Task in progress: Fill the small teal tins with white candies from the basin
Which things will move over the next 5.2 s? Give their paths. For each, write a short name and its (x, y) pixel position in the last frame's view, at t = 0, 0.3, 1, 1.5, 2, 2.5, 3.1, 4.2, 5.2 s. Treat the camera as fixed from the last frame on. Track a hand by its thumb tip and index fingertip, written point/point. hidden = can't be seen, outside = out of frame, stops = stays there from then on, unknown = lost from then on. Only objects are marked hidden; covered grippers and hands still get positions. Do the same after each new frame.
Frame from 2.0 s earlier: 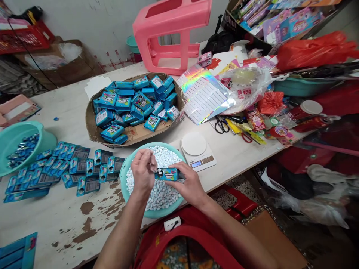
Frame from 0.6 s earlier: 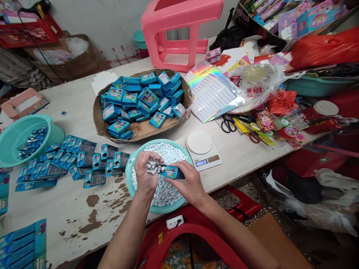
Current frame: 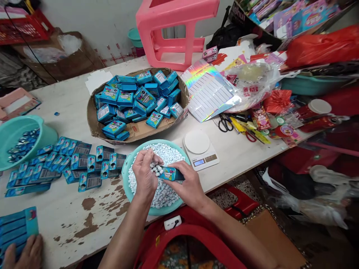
small teal tin: (169, 173) (170, 170) (168, 171) (169, 169) (193, 154) (203, 140) stops
small teal tin: (155, 120) (155, 120) (155, 120) (155, 120) (155, 120) (159, 115) (190, 163) (205, 180) (202, 183)
handful of white candies: (156, 169) (157, 164) (155, 166) (158, 163) hidden hidden hidden (152, 165) (153, 161)
left hand: (153, 149)/(154, 157) (151, 147)/(153, 152) (150, 149)/(154, 155) (154, 147)/(156, 154) (151, 133)/(150, 134) (161, 123)/(153, 114) (159, 163)/(157, 152) (152, 155)/(152, 156) (153, 152)/(155, 153)
right hand: (166, 176)/(168, 166) (167, 175)/(169, 164) (165, 176)/(168, 163) (166, 176)/(171, 163) (195, 159)/(199, 148) (205, 142)/(210, 135) (186, 172)/(188, 162) (208, 187)/(210, 176) (198, 188)/(208, 170)

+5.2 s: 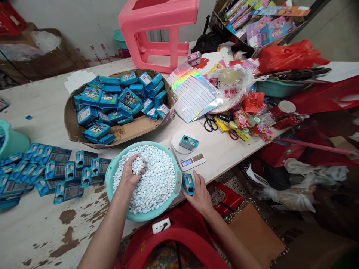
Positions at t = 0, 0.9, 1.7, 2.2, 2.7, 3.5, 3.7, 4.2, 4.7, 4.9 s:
small teal tin: (189, 184) (186, 186) (191, 182) (151, 179) (150, 180) (153, 179) (152, 178) (159, 179) (168, 188) (162, 184)
handful of white candies: (138, 165) (136, 167) (134, 169) (127, 173) (132, 174) (136, 174) (136, 173) hidden hidden hidden
left hand: (138, 156)/(140, 157) (135, 157)/(136, 159) (134, 158)/(136, 160) (119, 157)/(126, 167) (127, 157)/(132, 165) (132, 157)/(135, 164) (133, 157)/(137, 163) (123, 154)/(130, 156) (158, 166)/(155, 165) (150, 163)/(148, 165)
right hand: (186, 190)/(194, 171) (180, 196)/(185, 176) (191, 187)/(194, 177) (148, 184)/(150, 174) (148, 186)/(149, 175) (150, 185)/(152, 173) (151, 185)/(152, 173) (158, 185)/(161, 171) (166, 195)/(171, 180) (162, 191)/(167, 179)

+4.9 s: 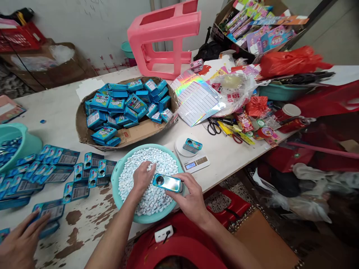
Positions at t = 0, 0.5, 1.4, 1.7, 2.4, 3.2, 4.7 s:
small teal tin: (192, 146) (192, 146) (192, 146) (192, 146) (192, 146) (192, 146) (181, 156)
small teal tin: (168, 183) (157, 181) (154, 181) (154, 179) (157, 179) (198, 193) (195, 185)
handful of white candies: hidden (135, 175) (135, 175) (135, 173) (139, 174) hidden (139, 163)
left hand: (155, 165)/(153, 167) (131, 163)/(135, 166) (129, 157)/(135, 165) (129, 157)/(134, 160) (133, 157)/(140, 160) (153, 169)/(152, 167) (138, 146)/(141, 157)
right hand: (168, 191)/(172, 179) (155, 187)/(157, 177) (151, 185)/(153, 175) (151, 184)/(152, 174) (154, 184)/(155, 174) (198, 199)/(202, 187) (181, 161)/(186, 151)

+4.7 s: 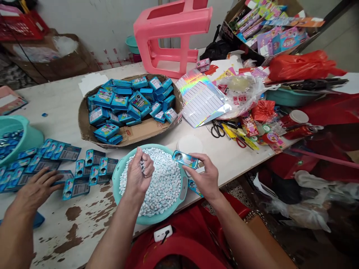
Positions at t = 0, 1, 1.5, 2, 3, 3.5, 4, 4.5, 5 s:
small teal tin: (185, 159) (165, 171) (195, 154) (193, 145) stops
small teal tin: (171, 115) (171, 115) (171, 115) (174, 134) (188, 199) (186, 186) (224, 181) (214, 182) (208, 179)
handful of white candies: (143, 165) (155, 164) hidden hidden hidden hidden hidden (142, 170) (143, 173)
left hand: (142, 148)/(145, 159) (148, 147)/(153, 159) (155, 149)/(153, 148) unknown
right hand: (186, 165)/(192, 155) (165, 175)/(167, 164) (196, 157)/(201, 150) (203, 146)/(210, 138) (189, 223)/(189, 185) (191, 188)/(182, 181) (223, 185)/(230, 172) (211, 189)/(214, 178) (205, 187)/(212, 175)

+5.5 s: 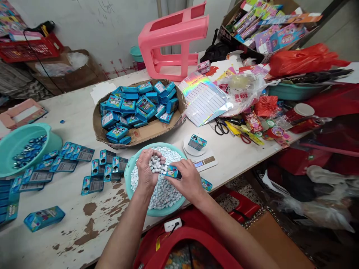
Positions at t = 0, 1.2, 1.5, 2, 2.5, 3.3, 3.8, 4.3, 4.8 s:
small teal tin: (171, 172) (170, 170) (170, 168) (188, 172) (184, 170) (172, 172) (174, 172) (174, 172) (177, 172)
handful of white candies: (157, 164) (161, 164) hidden hidden hidden (160, 167) (163, 164) (166, 166) (167, 166)
left hand: (154, 150)/(154, 153) (157, 149)/(161, 156) (157, 149)/(162, 157) (163, 161)/(159, 158) (161, 158)/(161, 162) (156, 152)/(157, 158) (158, 150)/(159, 157) (161, 149)/(163, 156) (162, 148)/(164, 155)
right hand: (167, 177)/(169, 167) (166, 175)/(167, 164) (167, 172)/(169, 162) (184, 179)/(186, 168) (181, 176)/(184, 166) (170, 177)/(170, 168) (171, 177)/(172, 167) (173, 175)/(174, 166) (174, 175)/(175, 165)

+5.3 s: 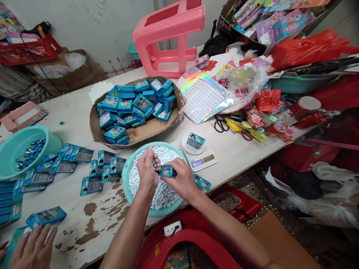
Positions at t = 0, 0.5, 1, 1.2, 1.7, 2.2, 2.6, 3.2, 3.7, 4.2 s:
small teal tin: (196, 141) (196, 141) (196, 141) (196, 141) (200, 140) (108, 170) (107, 187) stops
small teal tin: (166, 171) (162, 169) (179, 169) (220, 174) (226, 170) (198, 141) (196, 141) (196, 141) (196, 141) (188, 154)
handful of white candies: (155, 164) (153, 161) (150, 156) hidden hidden hidden hidden hidden hidden hidden
left hand: (149, 147)/(153, 157) (149, 147)/(153, 157) (147, 149)/(148, 154) (159, 158)/(159, 161) (197, 141)/(200, 134) (118, 170)/(105, 168) (111, 185)/(103, 186) (164, 162)/(164, 160) (156, 164)/(155, 161) (152, 150)/(155, 155)
right hand: (163, 175)/(164, 165) (158, 175)/(160, 162) (177, 177)/(182, 164) (218, 179)/(223, 169) (225, 172)/(229, 165) (196, 142)/(200, 136) (206, 144)/(210, 137) (219, 166)/(218, 165) (200, 147)/(206, 138) (188, 158)/(191, 148)

